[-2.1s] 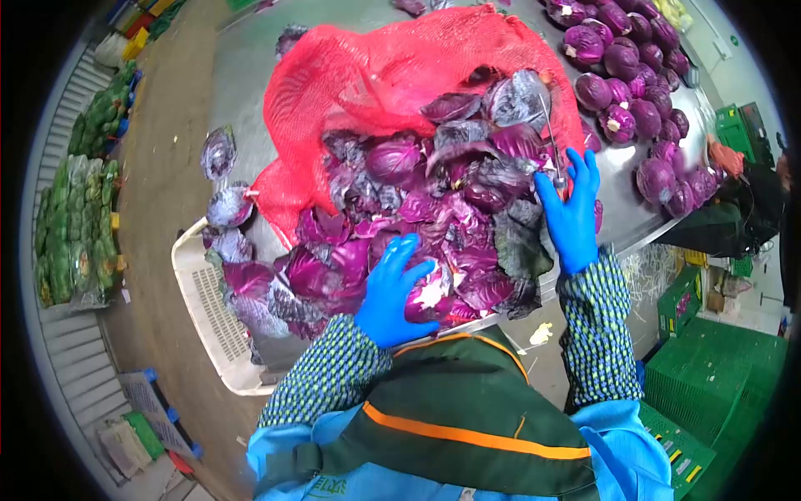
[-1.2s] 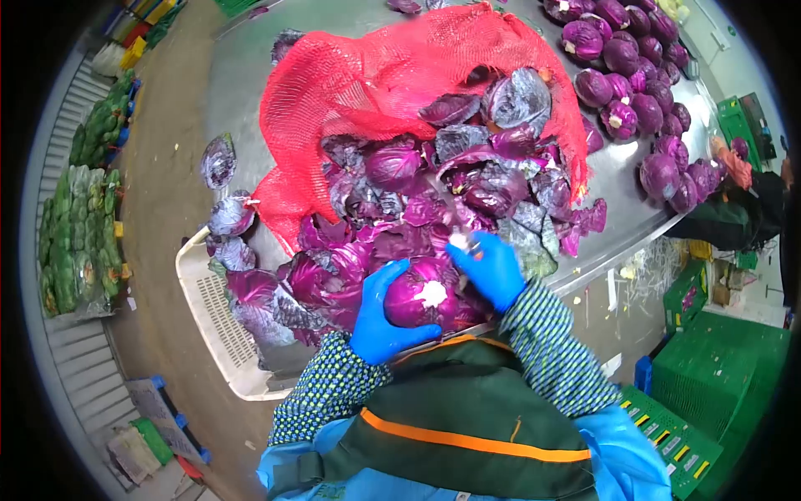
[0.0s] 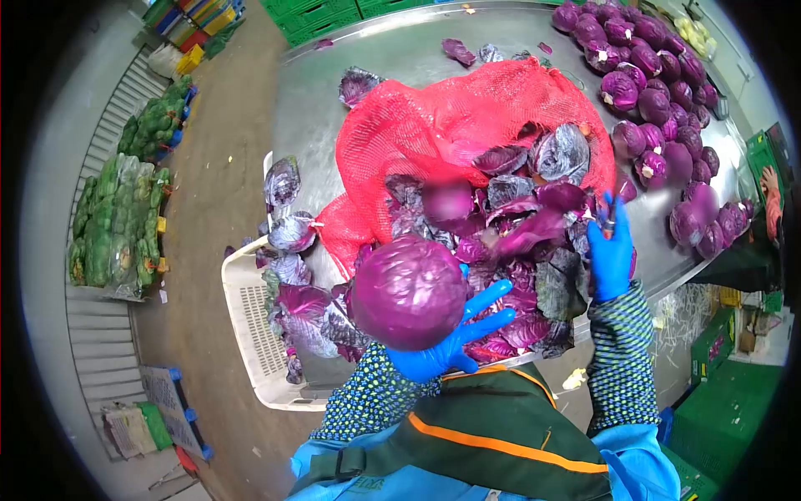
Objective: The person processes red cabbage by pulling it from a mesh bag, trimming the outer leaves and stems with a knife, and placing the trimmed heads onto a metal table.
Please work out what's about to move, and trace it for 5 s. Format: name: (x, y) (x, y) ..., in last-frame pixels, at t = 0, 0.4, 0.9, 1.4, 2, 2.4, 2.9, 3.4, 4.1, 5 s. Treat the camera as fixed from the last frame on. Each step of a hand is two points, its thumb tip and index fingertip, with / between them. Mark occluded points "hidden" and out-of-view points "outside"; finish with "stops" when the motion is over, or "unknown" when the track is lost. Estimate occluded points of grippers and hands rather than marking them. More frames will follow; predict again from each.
curved knife with red handle: (609, 213) (600, 311) (680, 178) (550, 233) (572, 202) (484, 291) (519, 281) (554, 270) hidden (506, 260)
red cabbage: (408, 293) (586, 266) (705, 163) stops
red cabbage: (561, 154) (561, 154) (549, 156) (477, 246) (458, 296) (462, 286) (457, 281) (498, 280) (535, 283) (489, 296)
left hand: (452, 300)/(484, 271) (540, 242)/(543, 202) (555, 147)/(547, 142) (485, 312)/(440, 214) (463, 329)/(429, 266) (472, 313)/(436, 254) (458, 303)/(430, 250) (497, 309)/(472, 249) (539, 312)/(535, 267) (468, 314)/(450, 269)
right hand: (590, 220)/(606, 196) (621, 243)/(602, 225) (681, 161)/(668, 152) (535, 238)/(517, 246) (551, 219)/(578, 194) (495, 321)/(501, 295) (500, 303)/(508, 296) (545, 293)/(548, 275) (565, 285)/(564, 261) (497, 290)/(506, 261)

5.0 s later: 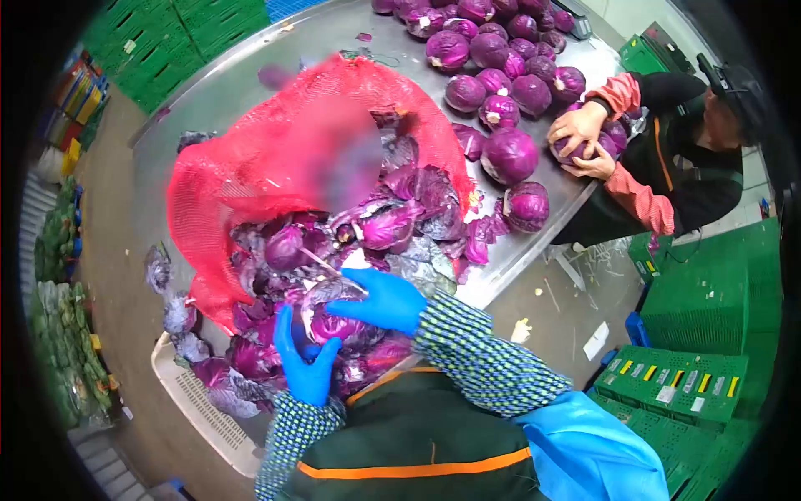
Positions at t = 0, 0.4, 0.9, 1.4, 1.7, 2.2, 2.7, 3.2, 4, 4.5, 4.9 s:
curved knife with red handle: (340, 276) (396, 269) (324, 295) (356, 241) (311, 278) (370, 266) (327, 268) (369, 277) (394, 281) (395, 274) (345, 281)
red cabbage: (338, 316) (314, 312) (314, 316) (295, 333) (271, 317) (296, 329) (267, 330) (283, 324) (329, 332) (323, 309) (332, 288)
left hand: (325, 339)/(285, 307) (340, 335)/(293, 284) (338, 332)/(284, 282) (298, 372)/(256, 315) (316, 350)/(232, 317) (270, 360)/(280, 326) (275, 368)/(227, 329) (246, 351)/(273, 315) (287, 313)/(272, 299) (355, 337)/(291, 290) (358, 314)/(299, 266)
right hand: (339, 309)/(345, 274) (383, 287)/(383, 267) (361, 320)/(340, 296) (339, 257)/(347, 263) (310, 323)/(314, 275) (357, 296)/(362, 287) (320, 329)/(313, 280) (360, 338)/(353, 328) (385, 315)/(384, 307) (395, 306)/(394, 276) (377, 311)/(358, 286)

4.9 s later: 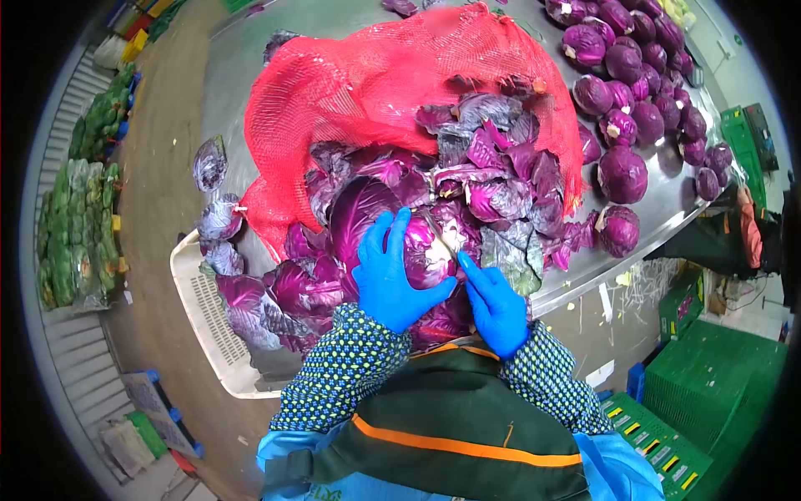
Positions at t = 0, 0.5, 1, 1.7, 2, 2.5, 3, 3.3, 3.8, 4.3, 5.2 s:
curved knife with red handle: (447, 244) (451, 258) (454, 270) (407, 248) (477, 239) (448, 249) (457, 224) (413, 242) (407, 223) (446, 231) (494, 195)
red cabbage: (431, 248) (395, 295) (406, 291) (396, 300) (399, 297) (399, 298) (403, 297) (412, 283) (419, 284) (420, 285) (343, 309)
left hand: (446, 284)/(402, 212) (409, 334)/(359, 276) (377, 293)/(381, 267) (409, 316)/(376, 260) (393, 309)/(378, 264) (361, 275)/(352, 257) (412, 323)/(355, 290) (438, 314)/(369, 259) (443, 323)/(384, 271) (451, 322)/(377, 258) (336, 378)/(282, 258)
right hand: (469, 288)/(462, 256) (436, 231)/(444, 246) (437, 322)/(446, 275) (422, 283)/(421, 268) (459, 230)/(454, 229) (435, 296)/(440, 259) (438, 236)/(437, 233) (405, 270)/(403, 225) (423, 252)/(426, 233) (439, 251)/(446, 235) (471, 209)/(477, 176)

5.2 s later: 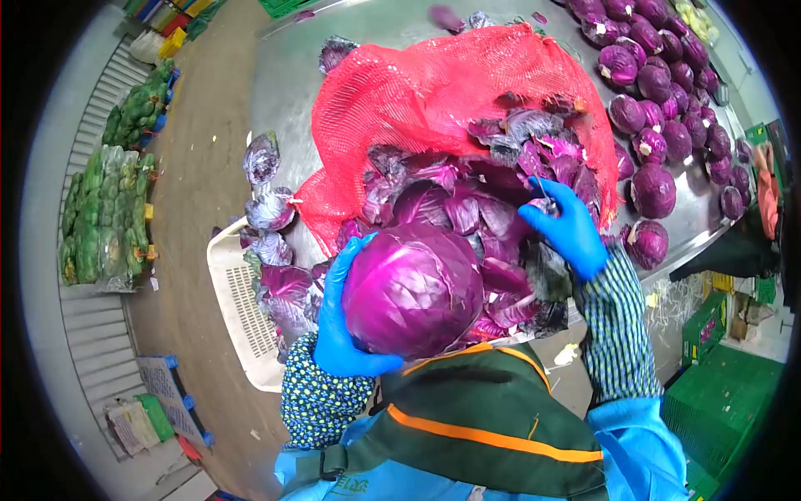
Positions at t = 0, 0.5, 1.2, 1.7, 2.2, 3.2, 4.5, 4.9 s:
curved knife with red handle: (543, 200) (511, 262) (509, 202) (463, 228) (528, 200) (476, 213) (687, 253) (686, 284)
red cabbage: (412, 291) (418, 293) (432, 297) (404, 247) (408, 250) (429, 326) (590, 237) (693, 239)
left hand: (400, 354)/(353, 241) (406, 358)/(371, 238) (416, 356)/(391, 242) (410, 277)/(361, 234) (403, 278)/(362, 243) (379, 302)/(448, 266) (675, 213)/(623, 203) (654, 213)/(637, 197)
right hand: (523, 212)/(528, 183) (482, 296)/(476, 245) (496, 245)/(496, 240) (437, 295)/(459, 212) (482, 260)/(484, 234) (495, 319)/(476, 277) (695, 263)/(671, 220) (713, 267)/(704, 253)

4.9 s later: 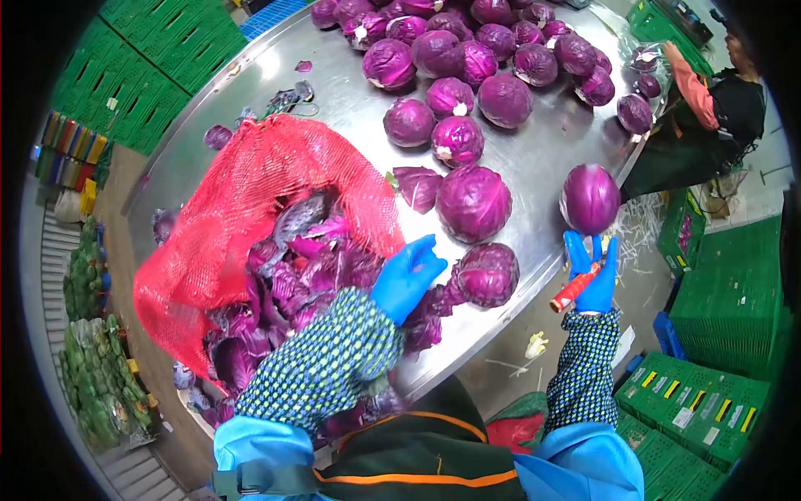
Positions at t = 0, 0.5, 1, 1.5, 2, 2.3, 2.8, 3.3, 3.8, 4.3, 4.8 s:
curved knife with red handle: (581, 282) (536, 274) (325, 410) (248, 433) (268, 425) (286, 426) (327, 399) (284, 401) (290, 378) (283, 364) (330, 402)
red cabbage: (589, 199) (555, 97) stops
red cabbage: (473, 203) (464, 235) (279, 392) (247, 450) (245, 433) (252, 429) (285, 404) (287, 396) (288, 402) (259, 405) (286, 391)
left hand: (445, 262)/(431, 239) (455, 292)/(412, 192) (273, 451)/(242, 348) (211, 412)/(233, 410) (190, 427)/(223, 405) (226, 431)/(237, 406) (309, 433)/(255, 394) (309, 418)/(250, 385) (311, 428)/(255, 394) (280, 436)/(226, 422) (301, 416)/(249, 388)
right hand: (616, 242)/(598, 225) (526, 235)/(507, 204) (312, 439)/(267, 378) (238, 444)/(235, 426) (242, 420)/(248, 401) (261, 427)/(267, 409) (336, 436)/(337, 405) (324, 420)/(293, 405) (285, 402)/(303, 349) (283, 403)/(279, 377) (352, 419)/(336, 397)

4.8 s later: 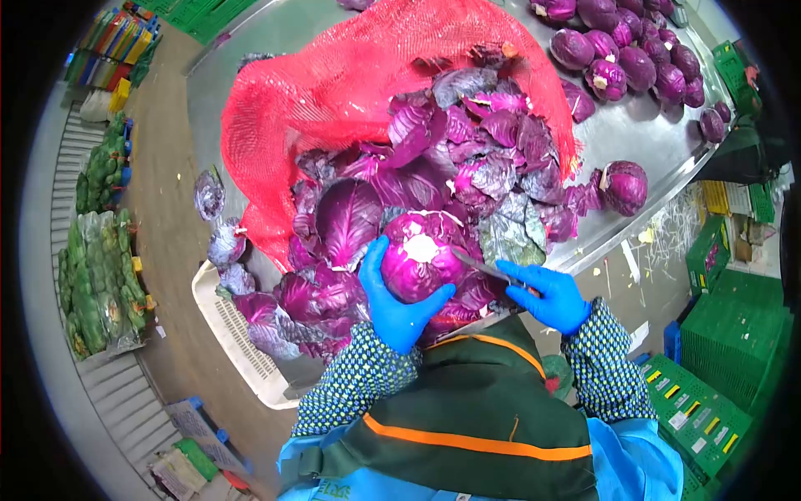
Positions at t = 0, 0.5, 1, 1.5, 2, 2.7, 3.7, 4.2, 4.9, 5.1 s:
curved knife with red handle: (491, 271) (486, 224) (515, 179) (455, 220) (444, 259) (340, 334) (599, 237) (675, 214) (680, 209) (665, 207)
red cabbage: (423, 257) (423, 268) (422, 278) (412, 292) (424, 288) (369, 312) (449, 336) (698, 159) (687, 105) (687, 105)
red cabbage: (623, 188) (623, 188) (623, 188) (623, 188) (623, 188) (623, 188) (623, 188) (623, 188) (610, 192) (570, 200)
left hand: (442, 290)/(380, 241) (435, 309)/(387, 247) (432, 323)/(403, 244) (433, 343)/(395, 272) (439, 320)/(399, 254) (414, 361)/(330, 275) (422, 265)/(487, 260) (618, 230)/(602, 203) (583, 160)/(609, 172) (567, 212)/(559, 181)
right hand: (512, 294)/(504, 263) (471, 234)/(470, 223) (512, 219)/(513, 194) (441, 249)/(441, 228) (448, 293)/(453, 254) (399, 317)/(391, 229) (547, 299)/(536, 273) (703, 182)/(691, 162) (666, 205)/(649, 185) (636, 241)/(621, 187)

